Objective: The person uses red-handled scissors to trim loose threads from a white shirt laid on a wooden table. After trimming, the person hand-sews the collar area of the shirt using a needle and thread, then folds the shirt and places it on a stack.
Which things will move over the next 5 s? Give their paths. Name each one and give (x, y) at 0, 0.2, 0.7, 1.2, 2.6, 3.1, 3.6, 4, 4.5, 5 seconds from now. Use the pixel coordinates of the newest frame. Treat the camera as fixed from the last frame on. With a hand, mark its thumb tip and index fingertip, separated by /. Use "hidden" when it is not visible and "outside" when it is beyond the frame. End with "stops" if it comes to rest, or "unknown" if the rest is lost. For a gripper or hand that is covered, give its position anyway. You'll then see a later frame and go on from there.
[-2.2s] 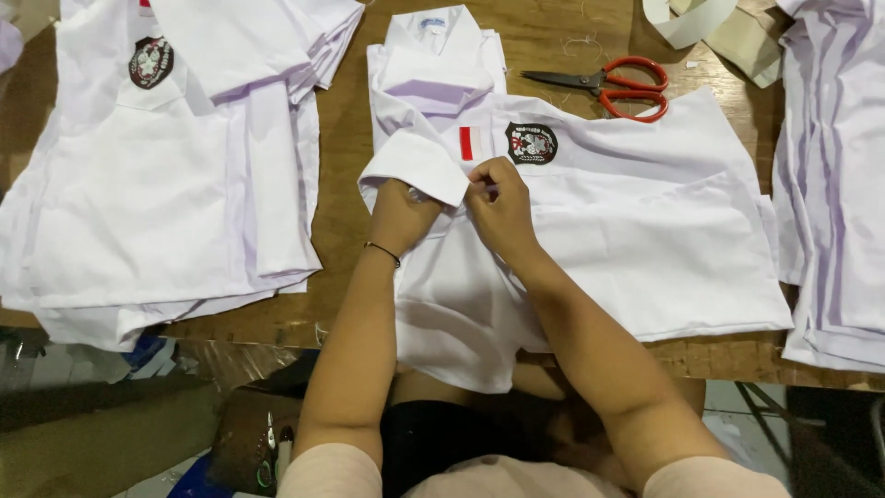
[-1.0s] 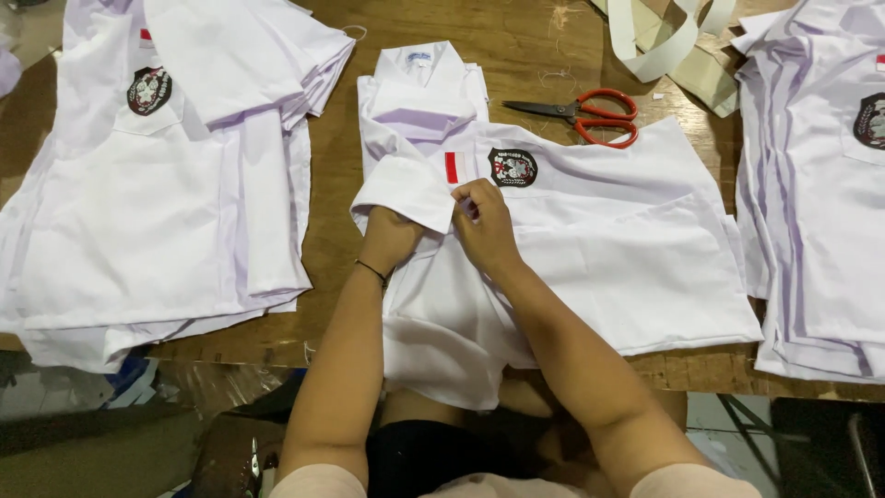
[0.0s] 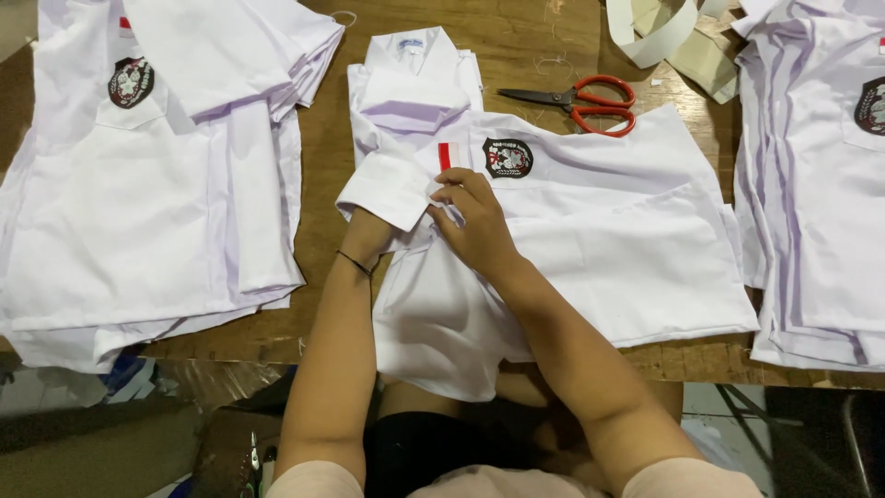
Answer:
left hand: (423, 197)/(419, 175) (422, 196)/(418, 175) (417, 199)/(414, 176) (415, 205)/(420, 174) (426, 190)/(434, 191) (429, 188)/(435, 188) (433, 186)/(440, 185) (436, 186)/(439, 184) (432, 178)/(432, 180) (435, 191)/(435, 180)
right hand: (430, 204)/(437, 200) (427, 205)/(433, 201) (439, 196)/(439, 197) (443, 195)/(439, 198) (451, 184)/(445, 190) (446, 182)/(438, 191) (454, 185)/(446, 193) (450, 192)/(447, 179) (443, 197)/(452, 166) (443, 195)/(457, 171)

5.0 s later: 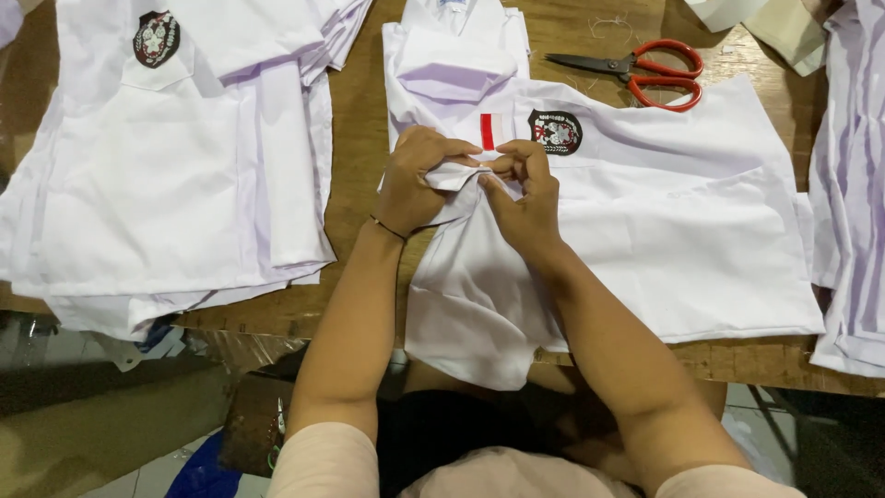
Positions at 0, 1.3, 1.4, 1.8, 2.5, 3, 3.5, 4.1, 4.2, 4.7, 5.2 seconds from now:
white collared shirt with crest and flag patches: (556, 209) (575, 215) (572, 218) (568, 219) (543, 227) stops
left hand: (477, 172)/(478, 160) (451, 188)/(456, 186) (417, 189)/(420, 178) (418, 204)/(398, 194) (337, 201)/(328, 214) (408, 220)/(416, 204) (470, 213)/(476, 206) (471, 198)/(463, 199) (470, 202)/(463, 202) (471, 209)/(466, 210) (469, 206)/(464, 210)
right hand: (484, 176)/(501, 150) (475, 183)/(463, 174) (476, 183)/(466, 172) (477, 184)/(472, 176) (454, 218)/(455, 210) (482, 200)/(479, 193) (491, 201)/(496, 193) (467, 231)/(472, 222) (467, 233)/(473, 222) (468, 228)/(478, 221) (467, 221)/(475, 218)

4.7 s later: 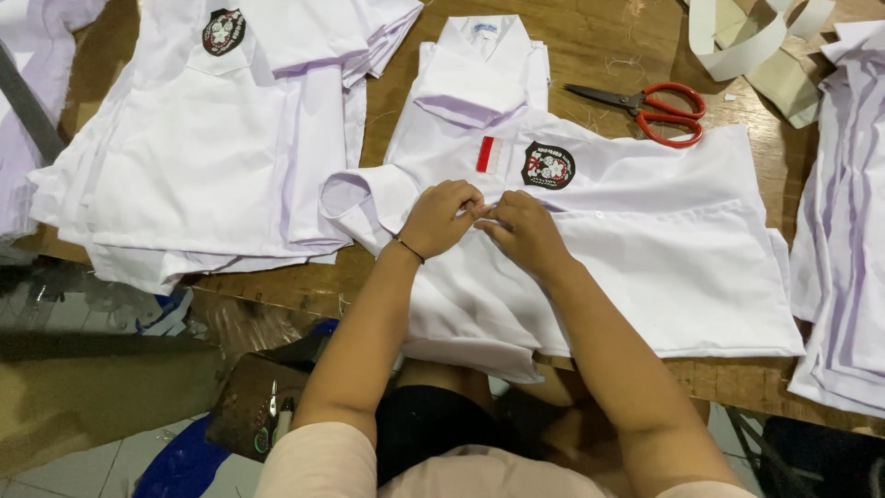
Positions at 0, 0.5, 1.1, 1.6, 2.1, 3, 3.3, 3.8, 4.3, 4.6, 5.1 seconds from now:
right hand: (478, 227)/(488, 221) (478, 220)/(486, 218) (480, 218)/(486, 215) (483, 216)/(487, 213) (479, 212)/(487, 212) (479, 211)/(480, 205) (480, 212)/(482, 206) stops

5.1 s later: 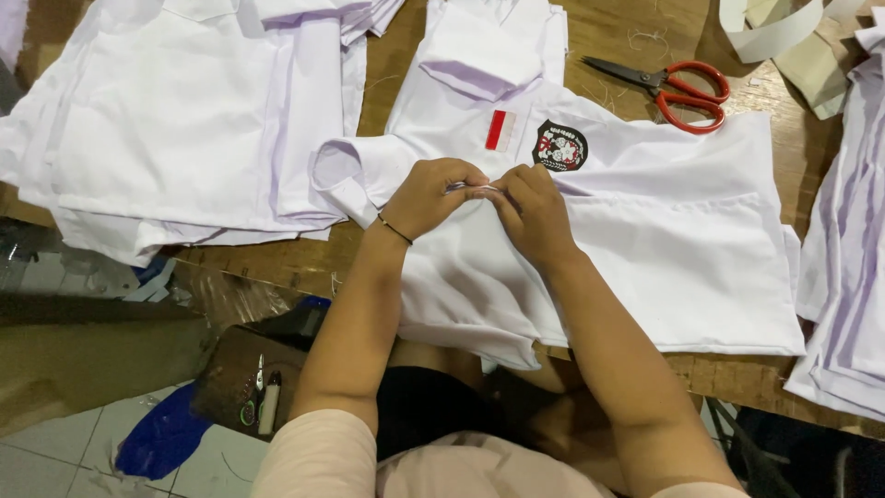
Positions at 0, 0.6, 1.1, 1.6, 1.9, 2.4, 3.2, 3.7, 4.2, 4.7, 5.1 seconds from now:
left hand: (486, 191)/(484, 187) (484, 189)/(481, 185) (486, 190)/(481, 190) (485, 196)/(481, 197) (487, 197)/(482, 197) (491, 196)/(482, 198) (494, 202)/(489, 192) (500, 196)/(497, 191) (543, 194)/(551, 181) (569, 195)/(561, 191) (580, 188)/(577, 190)
right hand: (486, 193)/(494, 191) (485, 195)/(494, 189) (490, 190)/(500, 189) (494, 192)/(503, 194) (496, 192)/(501, 194) (497, 191)/(499, 194) (510, 202)/(516, 188) (563, 221)/(573, 211) (562, 229)/(565, 216) (564, 211)/(567, 198) (568, 209)/(573, 199)

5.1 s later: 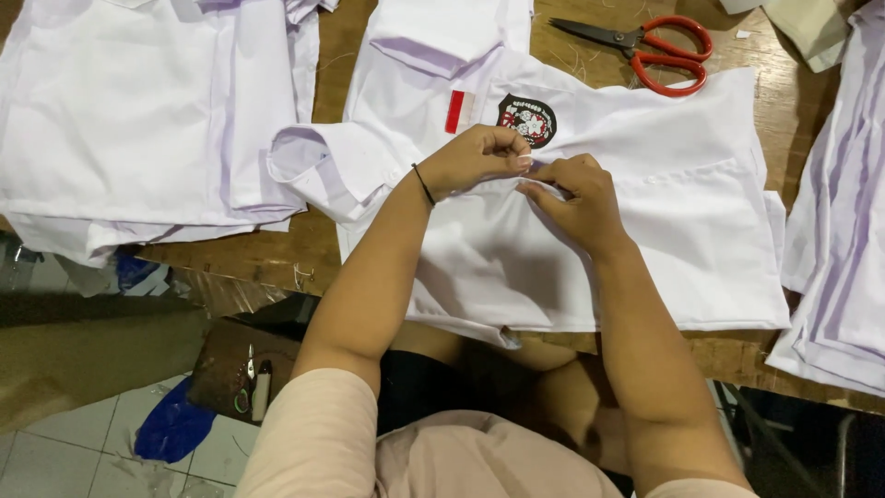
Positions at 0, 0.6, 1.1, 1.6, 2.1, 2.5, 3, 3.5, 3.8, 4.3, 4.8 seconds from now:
left hand: (533, 163)/(531, 166) (529, 162)/(529, 164) (527, 183)/(524, 170) (524, 184)/(524, 173) (520, 183)/(522, 175) (523, 191)/(521, 178) (517, 193)/(517, 185) (521, 187)/(518, 182) (520, 190)/(516, 186) (518, 189)/(518, 182) (517, 178)/(516, 178)

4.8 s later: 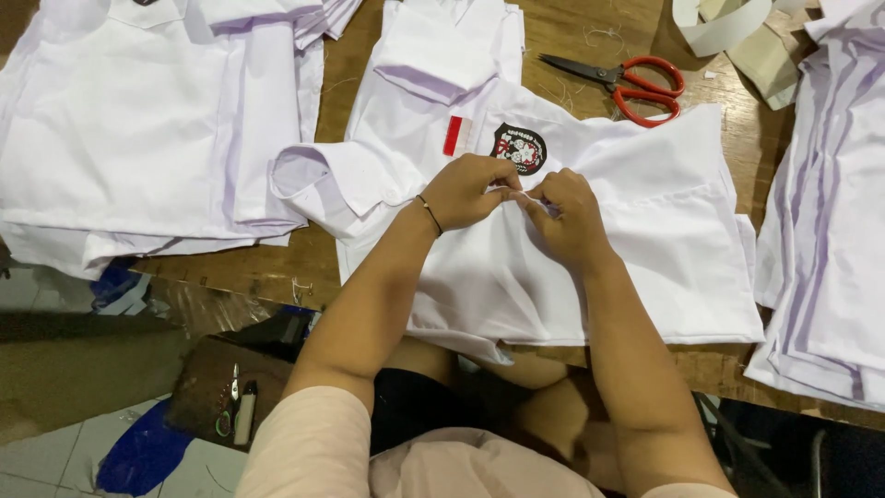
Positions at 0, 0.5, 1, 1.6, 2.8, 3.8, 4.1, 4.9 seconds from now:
white collared shirt with crest and flag patches: (513, 212) (513, 210) (512, 210) (515, 211) (515, 213) (531, 218) stops
left hand: (518, 195)/(516, 195) (517, 190)/(516, 190) (515, 185)/(514, 189) (520, 184)/(518, 180) (517, 197)/(516, 187) (544, 217)/(528, 203) (493, 224)/(486, 200) (457, 203)/(432, 158)
right hand: (515, 198)/(529, 203) (520, 192)/(534, 201) (519, 191)/(534, 200) (519, 188)/(534, 200) (522, 191)/(527, 190) (622, 222)/(623, 197) (659, 205)/(663, 194) (752, 175)/(756, 187)

